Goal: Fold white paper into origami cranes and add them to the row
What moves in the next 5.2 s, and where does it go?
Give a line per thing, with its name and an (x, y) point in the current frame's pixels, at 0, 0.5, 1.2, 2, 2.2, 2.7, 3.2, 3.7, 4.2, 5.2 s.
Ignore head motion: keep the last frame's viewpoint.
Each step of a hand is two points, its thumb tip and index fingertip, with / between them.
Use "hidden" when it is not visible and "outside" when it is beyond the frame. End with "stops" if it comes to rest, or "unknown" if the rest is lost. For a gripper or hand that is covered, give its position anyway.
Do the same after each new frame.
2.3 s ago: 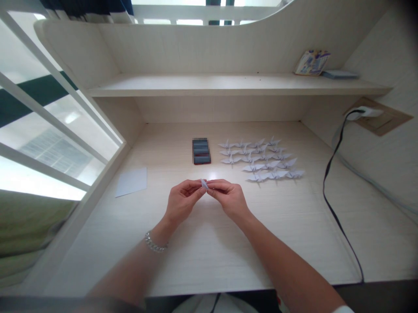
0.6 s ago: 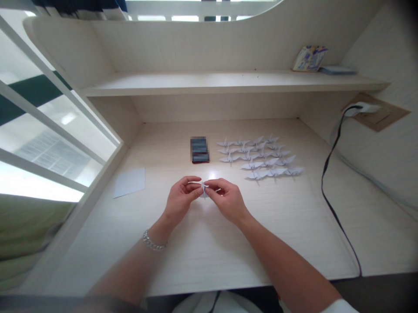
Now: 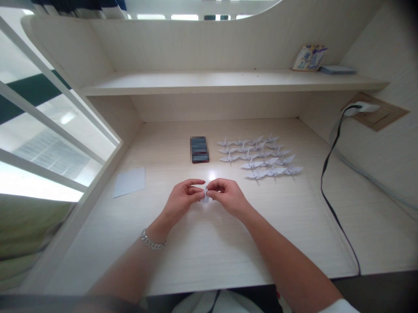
right hand: (207, 193)/(207, 190) (208, 193)/(208, 191) (208, 190)/(211, 189) (207, 192)/(214, 190) (208, 192)/(216, 190) (210, 187)/(215, 184) (209, 188)/(212, 184) (207, 191)/(211, 185) (207, 188)/(208, 188) (209, 187)/(206, 185)

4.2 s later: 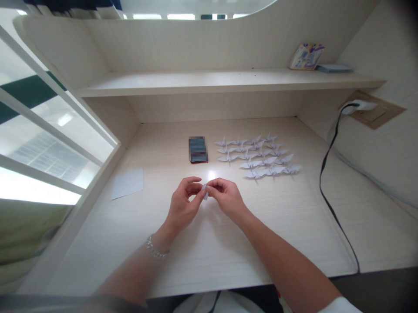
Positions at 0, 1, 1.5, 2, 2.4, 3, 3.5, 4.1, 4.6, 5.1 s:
left hand: (206, 192)/(200, 180) (204, 194)/(202, 189) (203, 192)/(206, 190) (202, 192)/(204, 190) (201, 191)/(203, 192) (200, 193)/(204, 193) (200, 190)/(202, 189) (199, 191)/(203, 193) (201, 192)/(205, 191) (208, 197)/(203, 189)

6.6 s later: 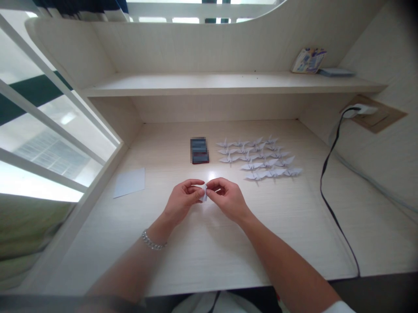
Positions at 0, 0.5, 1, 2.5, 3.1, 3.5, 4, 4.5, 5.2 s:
left hand: (204, 191)/(203, 184) (207, 198)/(207, 188) (206, 195)/(205, 187) (205, 193)/(202, 186) (203, 190)/(197, 180) (203, 190)/(195, 181) (204, 190)/(194, 188) (205, 190)/(196, 186) (206, 191)/(198, 182)
right hand: (208, 191)/(207, 188) (209, 197)/(209, 195) (210, 197)/(209, 197) (210, 194)/(206, 196) (210, 192)/(203, 190) (207, 191)/(205, 191) stops

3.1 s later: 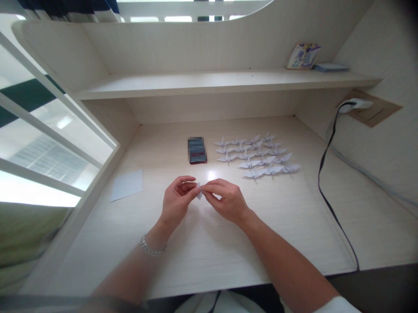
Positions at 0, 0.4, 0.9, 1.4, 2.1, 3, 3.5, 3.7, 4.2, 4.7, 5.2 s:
left hand: (200, 190)/(194, 180) (200, 190)/(192, 182) (201, 191)/(191, 189) (202, 190)/(193, 186) (204, 192)/(195, 182) (203, 195)/(199, 190) (203, 194)/(203, 192) (204, 194)/(203, 192) (205, 193)/(203, 194) (199, 187)/(197, 190) (203, 193)/(204, 190)
right hand: (207, 192)/(200, 190) (204, 191)/(203, 191) (205, 191)/(204, 194) (206, 189)/(203, 192) (207, 188)/(206, 191) (207, 189)/(204, 188) (206, 191)/(205, 186) (207, 190)/(204, 184) (209, 189)/(203, 181) (211, 184)/(210, 177) (210, 188)/(206, 187)

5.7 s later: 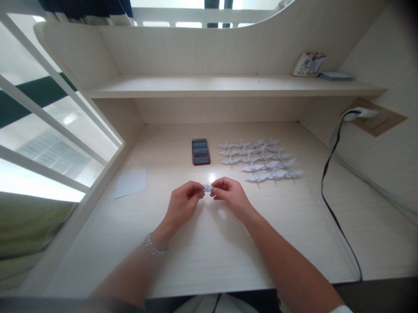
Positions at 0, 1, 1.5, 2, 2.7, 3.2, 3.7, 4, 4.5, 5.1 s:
white origami paper crane: (208, 188) (208, 195) (211, 196) (208, 194) (209, 197) (208, 189) stops
left hand: (203, 193)/(205, 190) (206, 196)/(206, 194) (207, 197)/(209, 195) (207, 194)/(207, 200) stops
right hand: (213, 190)/(213, 187) (212, 193)/(209, 192) (213, 196)/(211, 199) (211, 192)/(211, 197) (210, 196)/(213, 203) (214, 190)/(213, 196) (214, 191)/(214, 197) (211, 192)/(213, 199) (215, 190)/(215, 197) (216, 190)/(218, 196)

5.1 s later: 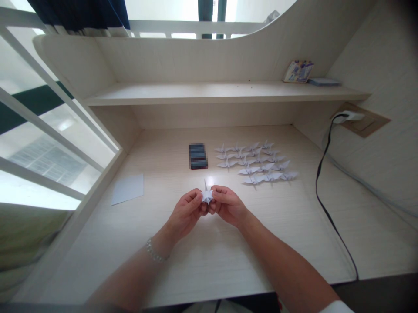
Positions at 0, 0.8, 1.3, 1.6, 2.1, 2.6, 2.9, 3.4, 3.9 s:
white origami paper crane: (207, 196) (208, 196) (207, 194) (204, 192) (205, 189) stops
left hand: (202, 195)/(204, 205) (201, 195)/(201, 202) (199, 194)/(200, 202) (197, 192)/(198, 199) stops
right hand: (213, 194)/(215, 200) (217, 191)/(216, 202) (218, 190)/(217, 201) (219, 186)/(215, 201) (218, 182)/(217, 193) (217, 184)/(217, 192) (218, 182)/(217, 191) (218, 182)/(220, 188) (215, 184)/(216, 191)

